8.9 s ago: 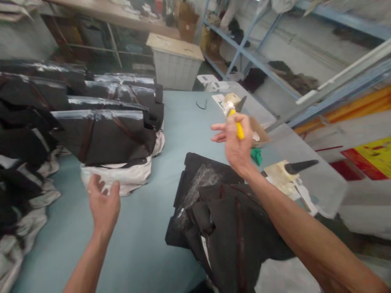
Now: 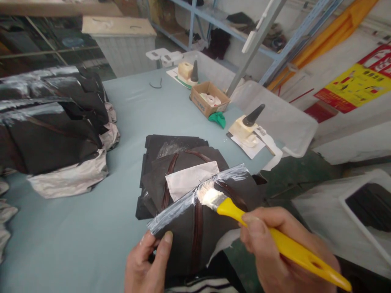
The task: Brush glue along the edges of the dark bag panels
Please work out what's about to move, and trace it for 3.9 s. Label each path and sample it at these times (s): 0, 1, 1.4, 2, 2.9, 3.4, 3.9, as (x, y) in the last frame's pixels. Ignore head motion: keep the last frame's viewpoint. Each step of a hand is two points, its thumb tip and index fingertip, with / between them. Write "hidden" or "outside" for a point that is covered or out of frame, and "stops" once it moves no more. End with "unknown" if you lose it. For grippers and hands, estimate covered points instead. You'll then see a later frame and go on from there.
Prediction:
yellow-handled glue brush: (263, 230) (288, 226) (277, 177) (242, 148) (236, 149) hidden hidden
dark bag with brown straps and pale lining: (205, 228) (207, 222) (208, 220) (223, 212) (223, 218) (176, 235) (194, 243)
right hand: (259, 207)/(256, 221) (277, 216)/(270, 227) (286, 174)/(273, 177) (241, 137)/(238, 146) (231, 139)/(229, 152) unknown

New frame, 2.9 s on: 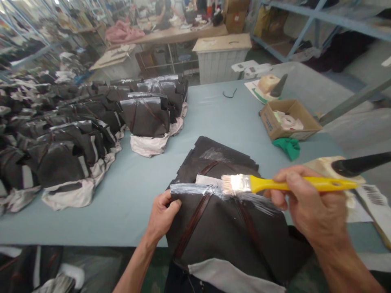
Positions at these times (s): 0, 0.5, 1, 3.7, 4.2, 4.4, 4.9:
yellow-handled glue brush: (282, 185) hidden hidden hidden hidden hidden outside
dark bag with brown straps and pale lining: (225, 240) (195, 215) (211, 236) (229, 245) stops
left hand: (180, 201)/(187, 200) (184, 211)/(190, 202) (175, 207)/(182, 210) (130, 260)/(137, 268) (144, 278)/outside outside outside

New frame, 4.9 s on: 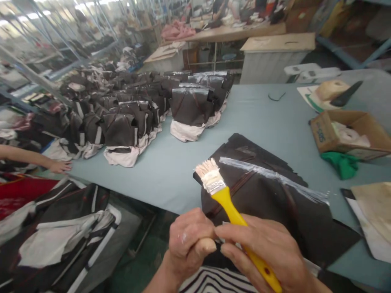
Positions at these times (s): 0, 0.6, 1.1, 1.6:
yellow-handled glue brush: (235, 218) (244, 219) (294, 216) outside
left hand: (217, 251)/(222, 242) (230, 234)/(219, 237) (252, 247)/(229, 232) (256, 215)/(254, 204)
right hand: (227, 241)/(216, 239) (237, 240)/(230, 246) (277, 241)/(278, 258) outside

